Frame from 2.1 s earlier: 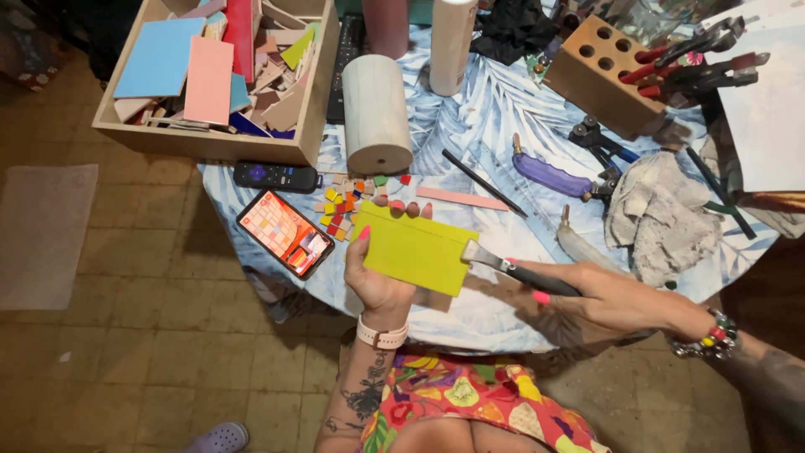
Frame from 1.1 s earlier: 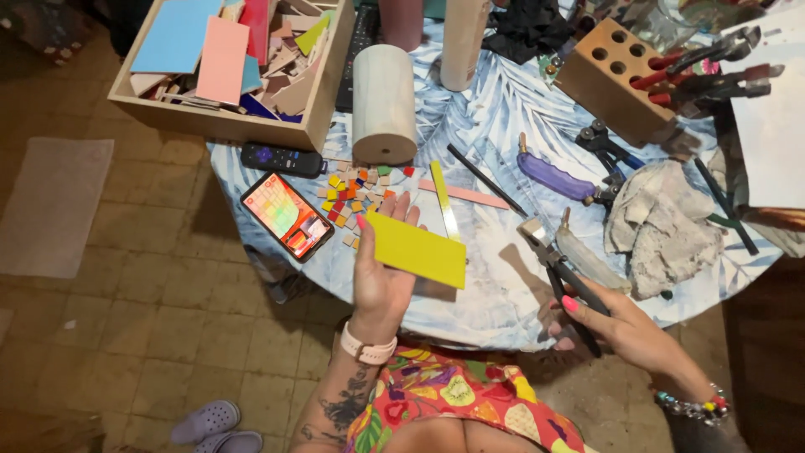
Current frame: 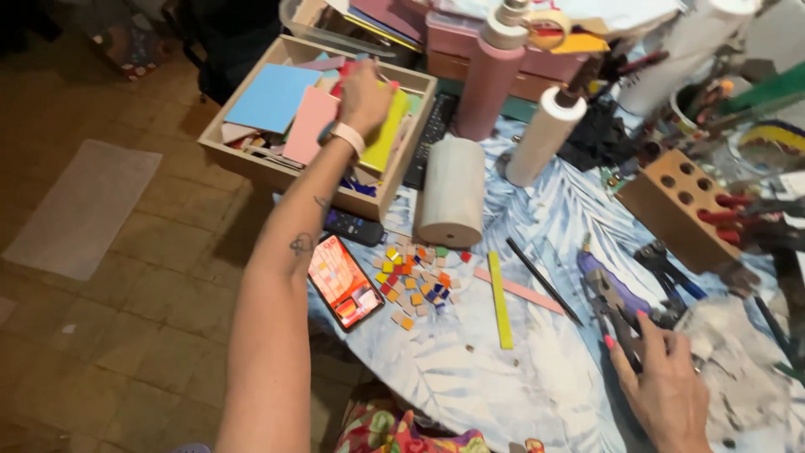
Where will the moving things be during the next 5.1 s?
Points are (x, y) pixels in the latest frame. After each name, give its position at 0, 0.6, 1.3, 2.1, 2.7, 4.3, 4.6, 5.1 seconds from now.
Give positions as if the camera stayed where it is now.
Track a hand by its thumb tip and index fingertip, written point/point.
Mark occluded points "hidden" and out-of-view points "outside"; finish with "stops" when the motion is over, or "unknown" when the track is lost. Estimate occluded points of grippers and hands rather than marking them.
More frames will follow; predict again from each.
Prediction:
black-handled tile pliers: (616, 317) (608, 302) (617, 315) stops
stack of square tiles with mauve top: (390, 15) (390, 15) (390, 15) (390, 15) (390, 15) hidden (332, 19) (416, 234)
left hand: (391, 83)/(377, 74) (391, 109)/(380, 77) (479, 310)/(459, 332) (229, 138)/(230, 116) (251, 125)/(234, 110) (278, 103)/(267, 92) (241, 87)/(245, 70) (354, 244)/(386, 244)
right hand: (616, 351)/(642, 316) (564, 308)/(605, 257) (462, 352)/(483, 293) (341, 186)/(331, 154) (245, 103)/(245, 94) (359, 25)/(358, 21) (332, 44)/(313, 12) (374, 328)/(363, 285)

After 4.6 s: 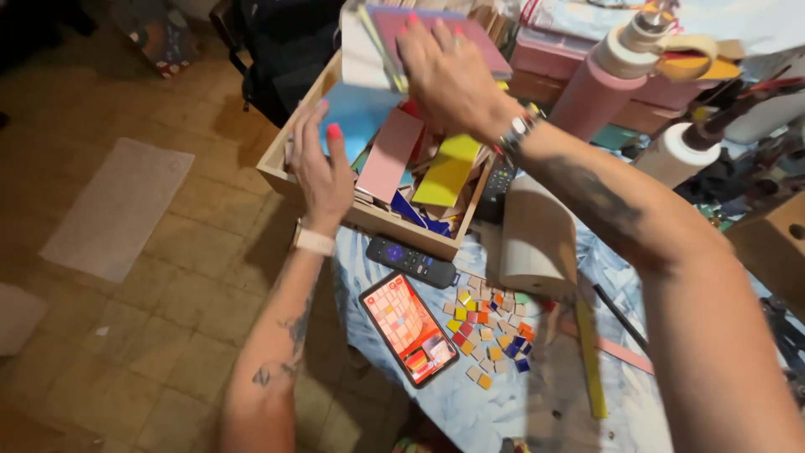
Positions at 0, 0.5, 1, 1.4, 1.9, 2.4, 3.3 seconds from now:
stack of square tiles with mauve top: (430, 48) (556, 326) outside outside outside outside outside
left hand: (331, 130)/(329, 105) (465, 325)/(494, 319) outside outside outside outside outside
right hand: (423, 74)/(407, 39) outside/(509, 406) outside outside outside outside outside

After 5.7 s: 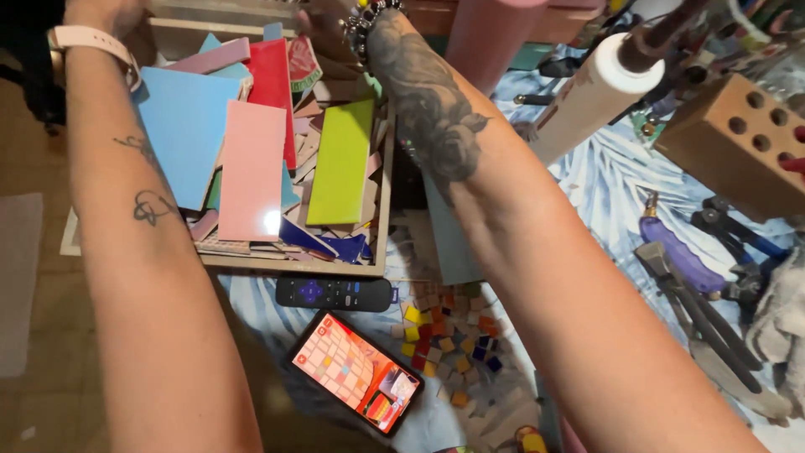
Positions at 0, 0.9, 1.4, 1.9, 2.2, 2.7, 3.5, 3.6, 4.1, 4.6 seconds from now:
clear plastic tub of tiles: hidden outside outside (67, 39) (213, 254) (654, 416) (675, 411) (678, 409) (672, 403) (672, 403)
right hand: (316, 11)/(318, 23) outside outside (253, 33)/(246, 48) (497, 364)/(470, 270) outside outside outside outside outside

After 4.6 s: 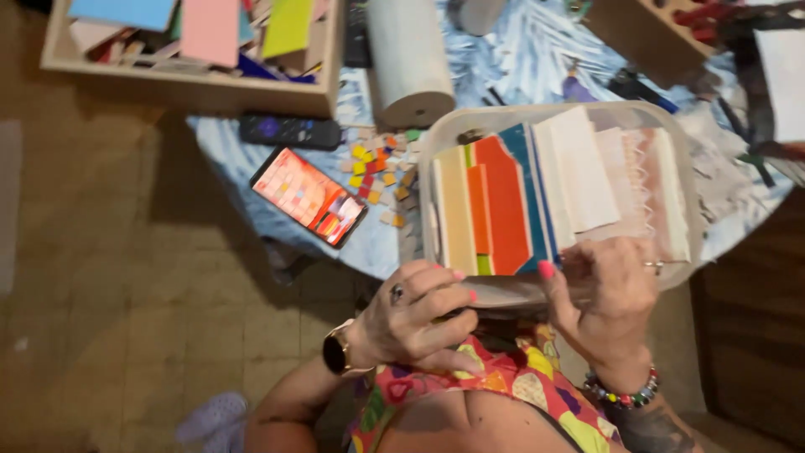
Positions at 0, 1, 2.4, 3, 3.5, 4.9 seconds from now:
teal-blue square tile: (530, 191) (536, 208) (504, 301) (311, 280) (316, 293) (487, 286)
left hand: (477, 378)/(468, 320) (463, 360)/(457, 311) (389, 394)/(417, 292) (292, 292)/(298, 265) (280, 323)/(295, 350) (441, 317)/(431, 340)
right hand: (549, 262)/(570, 254) (581, 228)/(570, 256) (634, 346)/(609, 309) (467, 296)/(477, 292) (427, 343)/(418, 301) (556, 290)/(534, 246)

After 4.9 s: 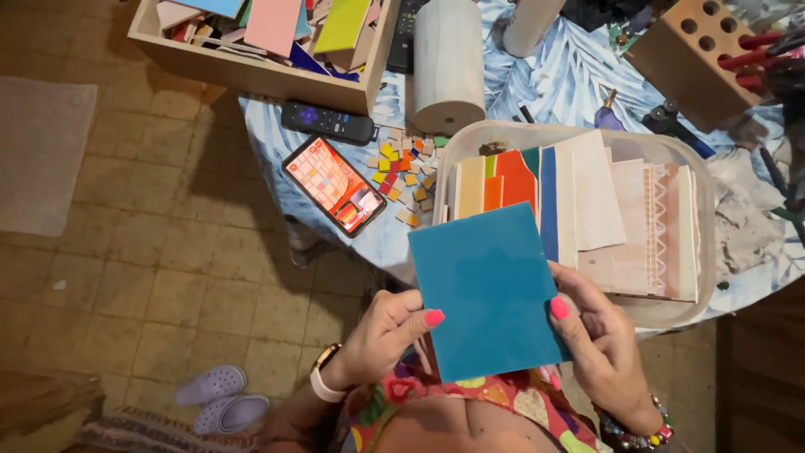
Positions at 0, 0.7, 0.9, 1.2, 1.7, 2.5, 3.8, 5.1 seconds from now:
teal-blue square tile: (488, 292) (521, 286) (763, 254) outside (589, 75) (578, 85) stops
dark green square tile: (531, 164) (531, 164) (531, 164) (531, 164) (531, 164) (531, 164) (524, 201) (556, 172)
left hand: (440, 314)/(427, 336) (433, 306)/(425, 331) (425, 296)/(448, 313) (406, 274)/(437, 290) (357, 254)/(398, 265) (526, 315)/(548, 276) (510, 329)/(522, 253) (452, 187)/(474, 137)
right hand: (556, 307)/(542, 263) (600, 308)/(597, 263) (790, 320)/outside outside (619, 93)/(623, 87) (649, 90)/(651, 73) (545, 127)/(546, 135) (454, 244)/(450, 134)

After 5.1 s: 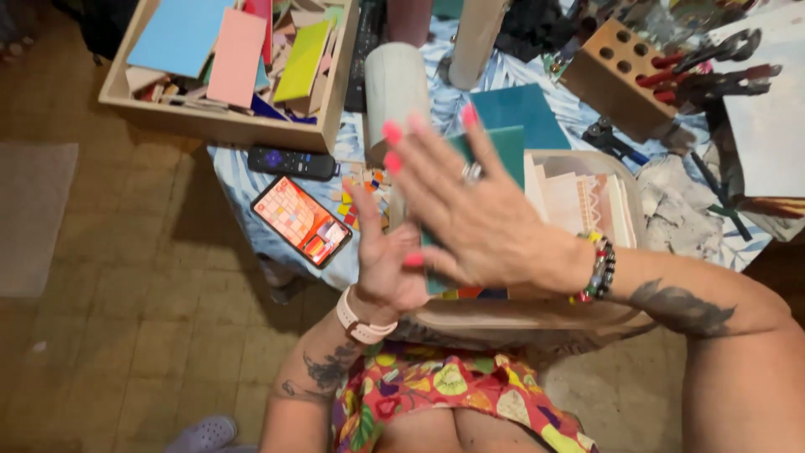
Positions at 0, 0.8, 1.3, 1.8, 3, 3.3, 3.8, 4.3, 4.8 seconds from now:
dark green square tile: (484, 182) (463, 203) (620, 28) (535, 100) stops
left hand: (394, 203)/(413, 157) (399, 206)/(463, 174) (326, 247)/(348, 168) (328, 234)/(354, 178) (406, 314)/(394, 244) (451, 349)/(441, 257) (480, 365)/(505, 273) (473, 353)/(499, 247) (447, 340)/(454, 244)
right hand: (399, 255)/(384, 156) (549, 229)/(540, 222) (645, 47)/(643, 65) (556, 106)/(557, 118) (513, 280)/(520, 268) (517, 282)/(520, 275) (517, 291)/(513, 282) (521, 292)/(521, 277) (497, 281)/(509, 283)

